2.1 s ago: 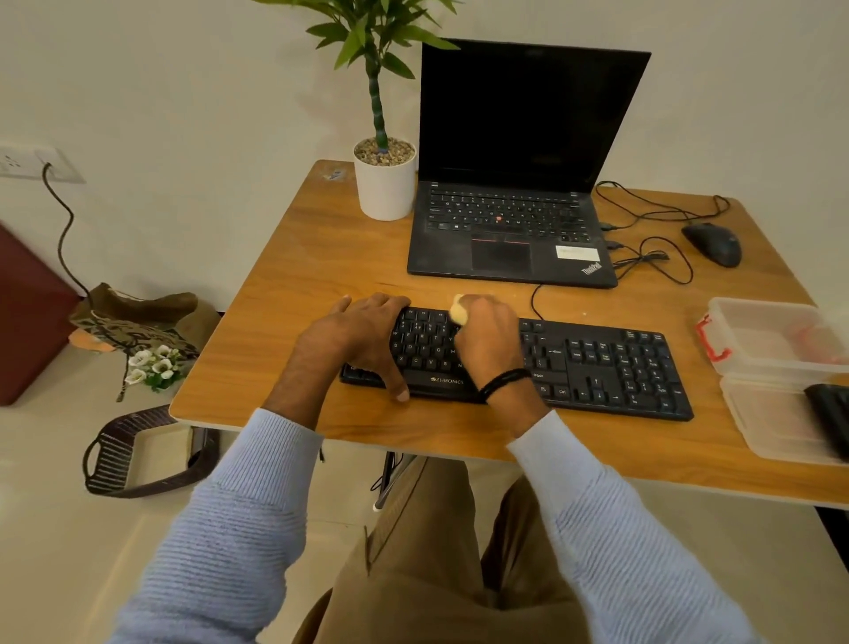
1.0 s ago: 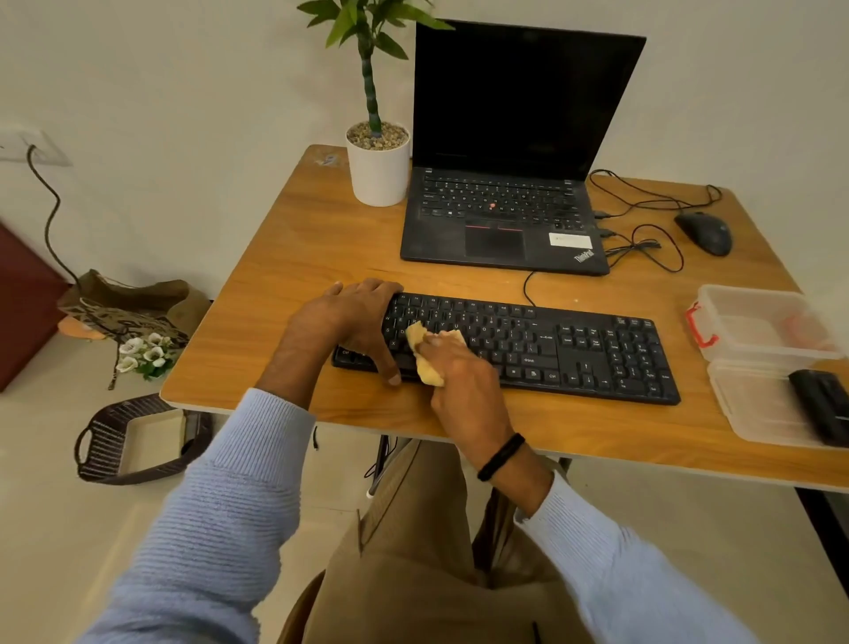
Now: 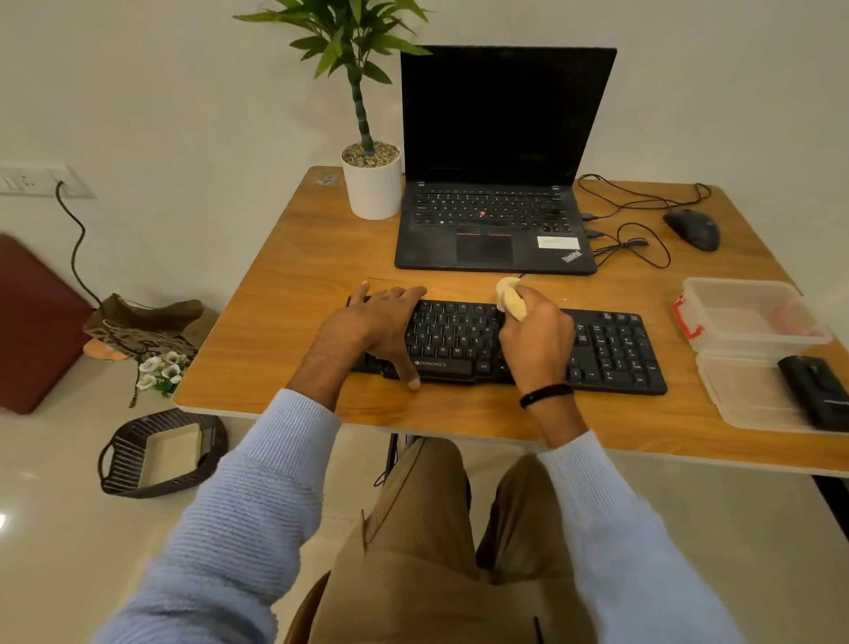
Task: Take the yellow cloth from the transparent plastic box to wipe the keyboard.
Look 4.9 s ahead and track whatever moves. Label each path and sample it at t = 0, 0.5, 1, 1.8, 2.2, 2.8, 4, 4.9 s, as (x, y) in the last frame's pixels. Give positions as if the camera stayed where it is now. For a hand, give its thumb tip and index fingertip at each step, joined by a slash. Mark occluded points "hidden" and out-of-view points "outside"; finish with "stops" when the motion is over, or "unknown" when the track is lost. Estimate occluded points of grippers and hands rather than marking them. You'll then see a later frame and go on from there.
yellow cloth: (511, 297) (429, 337) (436, 342) (438, 367) (473, 304) (446, 303) (440, 317) (453, 358)
left hand: (419, 384)/(423, 285) (417, 384)/(415, 288) (418, 384)/(414, 289) (416, 384)/(415, 291) (415, 387)/(406, 288) stops
right hand: (508, 308)/(516, 286) (433, 354)/(417, 328) (447, 362)/(428, 334) (443, 391)/(433, 356) (476, 317)/(470, 289) (467, 302)/(440, 295) (465, 325)/(433, 310) (458, 382)/(441, 343)

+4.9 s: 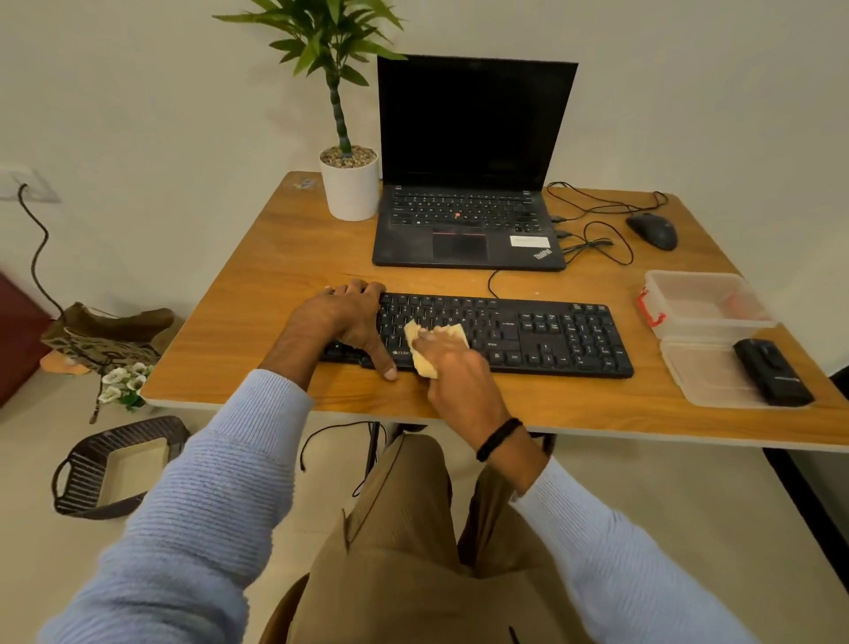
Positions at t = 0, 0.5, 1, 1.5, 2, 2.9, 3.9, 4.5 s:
yellow cloth: (431, 345) (440, 352) (506, 344) (481, 353) (482, 330) (435, 321) (423, 306) (490, 301)
left hand: (394, 377)/(382, 284) (390, 376)/(381, 286) (421, 377)/(408, 285) (426, 383)/(406, 286) (426, 382)/(406, 286) (428, 382)/(404, 283) (427, 383)/(397, 277) (426, 383)/(397, 278)
right hand: (436, 369)/(419, 330) (447, 379)/(429, 339) (510, 372)/(513, 330) (473, 380)/(468, 336) (475, 350)/(470, 319) (442, 331)/(428, 310) (435, 307)/(406, 296) (501, 306)/(477, 302)

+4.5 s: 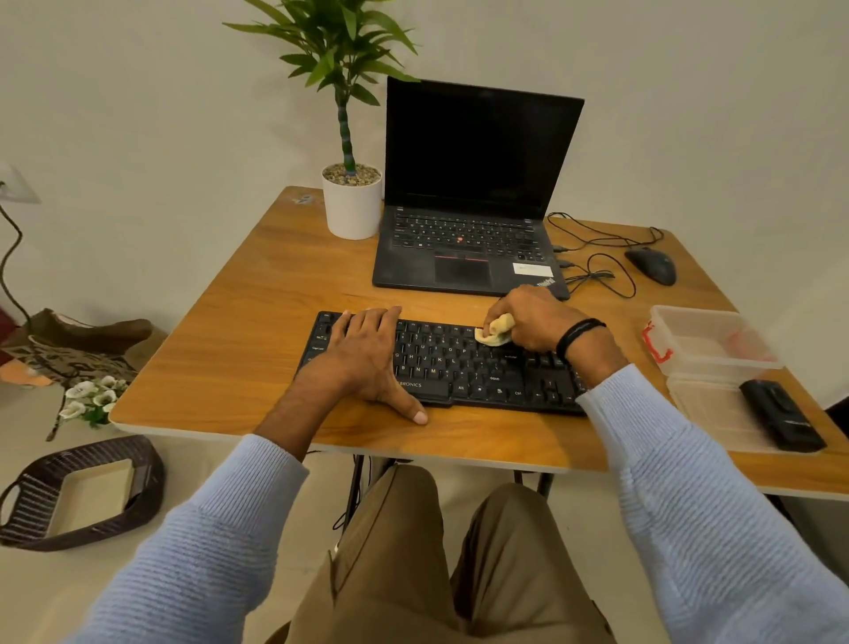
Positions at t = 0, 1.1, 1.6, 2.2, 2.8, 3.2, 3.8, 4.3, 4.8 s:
yellow cloth: (495, 329) (465, 328) (474, 337) (438, 382) (488, 365) (483, 379) (496, 377) (496, 357) (482, 369)
left hand: (427, 415)/(399, 301) (428, 415)/(398, 305) (429, 416)/(401, 305) (425, 416)/(402, 307) (449, 416)/(443, 309) (448, 418)/(440, 312) stops
right hand: (505, 335)/(481, 330) (474, 350)/(462, 331) (490, 360)/(477, 332) (441, 409)/(426, 370) (506, 392)/(491, 345) (493, 406)/(480, 356) (514, 399)/(504, 352) (517, 387)/(503, 338) (506, 392)/(487, 344)

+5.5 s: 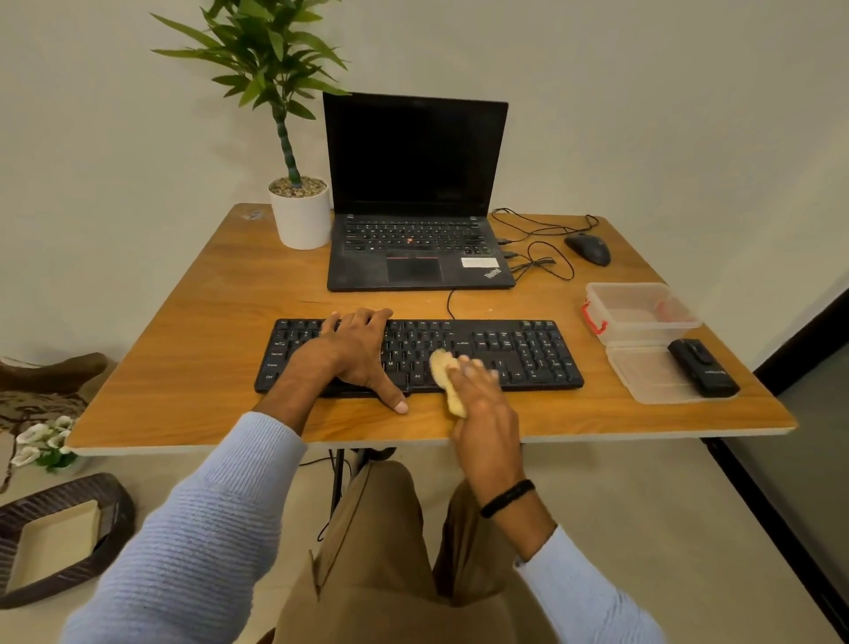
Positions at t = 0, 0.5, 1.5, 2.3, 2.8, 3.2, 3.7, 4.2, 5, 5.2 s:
yellow cloth: (448, 378) (433, 396) (458, 381) (456, 327) (438, 324) (458, 315) (453, 318) (492, 313) (474, 337) (476, 335)
left hand: (407, 406)/(390, 307) (405, 408)/(393, 309) (403, 407)/(395, 309) (411, 407)/(401, 309) (413, 406)/(401, 311) (411, 406)/(400, 309) (413, 405)/(412, 306) stops
right hand: (460, 415)/(452, 364) (436, 435)/(425, 384) (473, 406)/(466, 361) (459, 341)/(461, 322) (447, 335)/(440, 313) (471, 320)/(464, 302) (471, 334)/(456, 323) (496, 323)/(492, 321) (489, 355)/(480, 336) (492, 357)/(480, 343)

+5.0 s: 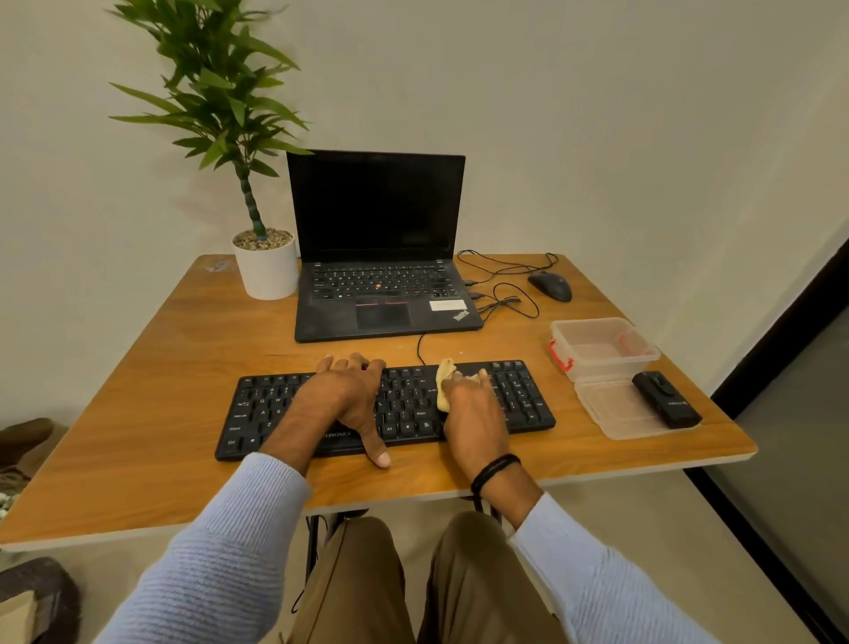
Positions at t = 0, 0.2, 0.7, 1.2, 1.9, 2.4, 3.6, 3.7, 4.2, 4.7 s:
yellow cloth: (446, 382) (448, 381) (448, 388) (496, 378) (452, 375) (444, 362) (515, 395) (501, 390) (482, 414) (466, 417)
left hand: (387, 459)/(381, 359) (387, 458)/(383, 358) (387, 458)/(383, 359) (418, 453)/(405, 352) (419, 453)/(405, 357) stops
right hand: (462, 400)/(452, 381) (465, 402)/(452, 388) (459, 404)/(451, 394) (494, 388)/(492, 362) (466, 379)/(453, 367) (462, 372)/(442, 349) (523, 411)/(523, 383) (508, 411)/(517, 379) (470, 441)/(474, 393) (472, 440)/(472, 403)

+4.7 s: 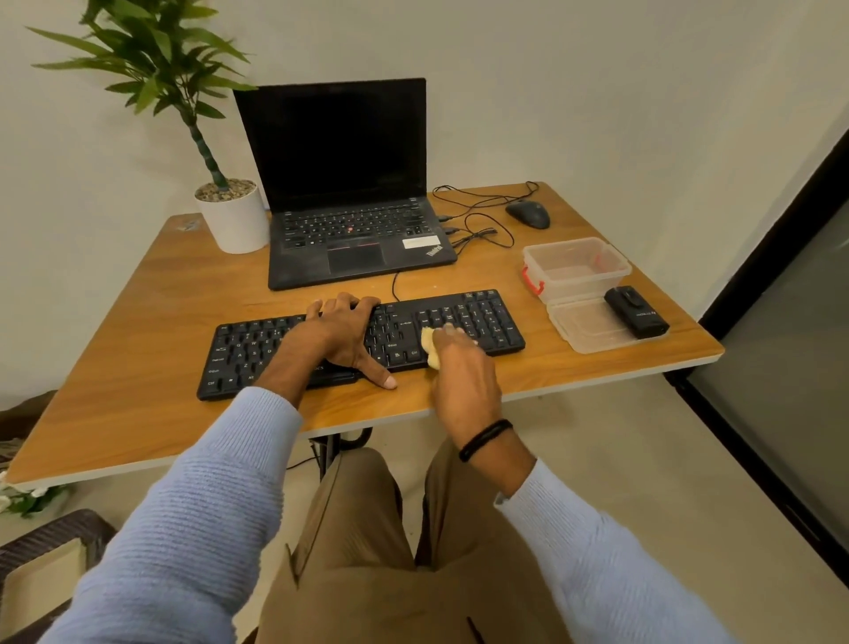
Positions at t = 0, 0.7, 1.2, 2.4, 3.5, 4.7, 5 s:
yellow cloth: (434, 345) (451, 328) (476, 269) (398, 299) (477, 283) (461, 306) (472, 329)
left hand: (394, 381)/(377, 300) (395, 381)/(375, 299) (395, 381)/(374, 298) (394, 383)/(373, 299) (400, 381)/(375, 294) (440, 372)/(419, 298) (441, 371)/(418, 298)
right hand: (441, 365)/(439, 331) (466, 337)/(456, 323) (481, 281)/(475, 266) (404, 317)/(408, 304) (480, 286)/(477, 285) (475, 326)/(461, 298) (487, 350)/(470, 322)

